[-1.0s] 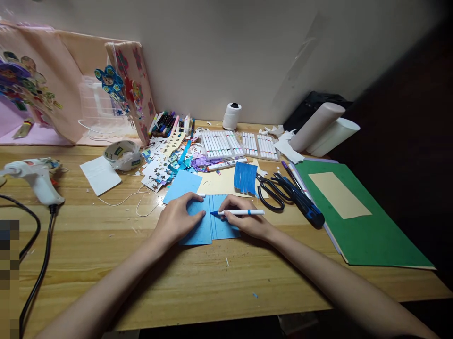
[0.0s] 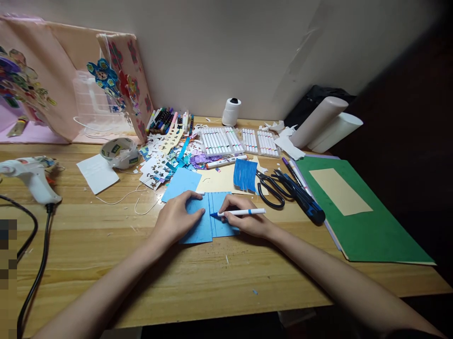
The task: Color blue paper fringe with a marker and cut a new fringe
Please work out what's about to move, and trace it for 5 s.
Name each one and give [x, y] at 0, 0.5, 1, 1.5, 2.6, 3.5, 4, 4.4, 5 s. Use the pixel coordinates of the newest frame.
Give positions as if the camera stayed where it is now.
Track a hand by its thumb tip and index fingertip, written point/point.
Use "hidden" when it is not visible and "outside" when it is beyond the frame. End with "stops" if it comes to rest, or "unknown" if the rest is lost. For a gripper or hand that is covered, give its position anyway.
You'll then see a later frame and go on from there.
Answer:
white marker with blue tip: [239, 213] [240, 217] [240, 223] [240, 226] [238, 213] [238, 212] [240, 202] stops
right hand: [225, 216]/[222, 216] [224, 222]/[225, 225] [227, 227]/[226, 231] [227, 231]/[226, 236] [227, 210]/[220, 210] [226, 209]/[217, 207] [228, 201]/[224, 198] [227, 200]/[220, 197] [227, 203]/[221, 203]

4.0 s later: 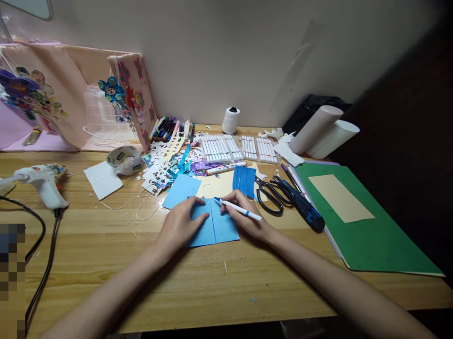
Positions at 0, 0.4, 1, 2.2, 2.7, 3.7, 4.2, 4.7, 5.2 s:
white marker with blue tip: [239, 209] [236, 206] [237, 209] [241, 216] [241, 222] [241, 223] [250, 204] [244, 218] [244, 218]
plain light blue paper card: [199, 223] [199, 223] [199, 224] [200, 224] [200, 223] [200, 224] [187, 208] [196, 231] [194, 233]
left hand: [207, 213]/[206, 205] [207, 213]/[206, 205] [207, 213]/[206, 204] [210, 219]/[205, 204] [210, 220]/[205, 204] [210, 219]/[205, 204] [191, 191]/[190, 188] [203, 212]/[202, 210] [202, 220]/[199, 214]
right hand: [227, 208]/[224, 204] [226, 207]/[220, 203] [226, 209]/[220, 209] [230, 219]/[225, 224] [230, 228]/[227, 234] [228, 229]/[228, 237] [237, 201]/[228, 199] [231, 219]/[224, 217] [231, 215]/[225, 216]

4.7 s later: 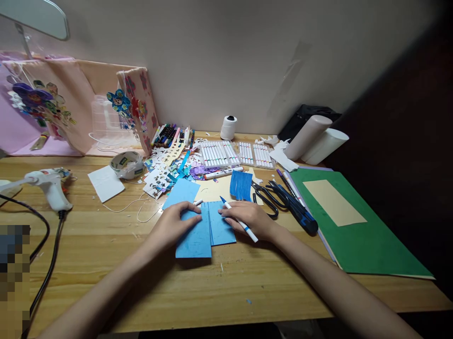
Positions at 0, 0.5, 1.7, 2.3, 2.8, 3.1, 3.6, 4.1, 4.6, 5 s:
white marker with blue tip: [240, 220] [240, 220] [231, 218] [230, 219] [231, 219] [231, 220] [232, 224] [234, 229] [235, 233] [236, 234]
left hand: [200, 214]/[200, 212] [200, 222]/[197, 216] stops
right hand: [227, 221]/[220, 219] [227, 218]/[222, 218] [220, 218]/[219, 218] [220, 219]/[217, 218] [220, 220]/[218, 219] [220, 221]/[218, 220] [222, 225]/[219, 226] [225, 232]/[223, 233] [227, 237]/[225, 240] [228, 240]/[225, 244]

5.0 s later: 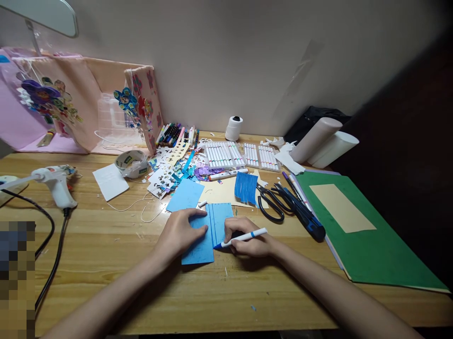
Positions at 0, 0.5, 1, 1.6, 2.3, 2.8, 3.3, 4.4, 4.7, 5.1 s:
white marker with blue tip: [241, 238] [240, 237] [239, 235] [243, 214] [242, 222] [242, 218] stops
plain light blue paper card: [197, 239] [197, 240] [197, 238] [195, 235] [202, 228] stops
right hand: [233, 243]/[230, 248] [231, 243]/[231, 246] [230, 242]/[231, 244] [231, 215]/[223, 210] [230, 220]/[222, 218] [230, 217]/[222, 215] [230, 211]/[227, 211] [230, 216]/[227, 215] stops

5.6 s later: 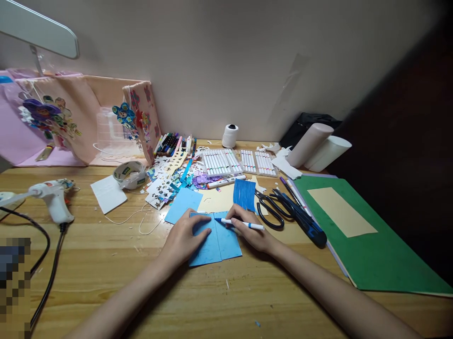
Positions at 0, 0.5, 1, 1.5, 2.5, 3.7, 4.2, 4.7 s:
white marker with blue tip: [240, 224] [241, 225] [243, 228] [244, 230] [246, 238] [247, 233] [247, 231] [240, 225]
left hand: [209, 229]/[212, 219] [209, 228]/[212, 219] [211, 230]/[212, 219] [213, 234]/[210, 220] [216, 243]/[210, 219] [207, 224]/[210, 216] [211, 228]/[213, 219] [211, 228]/[213, 218]
right hand: [230, 219]/[229, 225] [231, 219]/[231, 227] [234, 224]/[233, 231] [235, 228]/[235, 235] [235, 239]/[238, 247] [236, 249]/[229, 240] [235, 243]/[228, 236] [231, 221]/[224, 214]

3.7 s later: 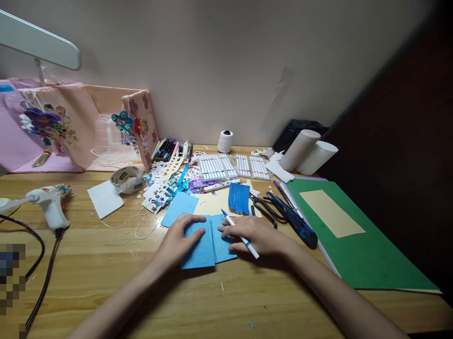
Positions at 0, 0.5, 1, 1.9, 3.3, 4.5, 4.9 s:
white marker with blue tip: [241, 235] [241, 233] [235, 227] [236, 227] [239, 227] [243, 237] [246, 242]
left hand: [203, 227]/[206, 220] [206, 231]/[208, 222] [207, 231]/[208, 221] [207, 231]/[210, 221] [209, 235]/[209, 221] [212, 240]/[208, 221] [212, 239]/[209, 221]
right hand: [231, 252]/[224, 242] [230, 245]/[223, 239] [226, 224]/[219, 217] [226, 226]/[224, 226] [226, 224]/[227, 228] [230, 239]/[235, 244] [231, 245]/[236, 249]

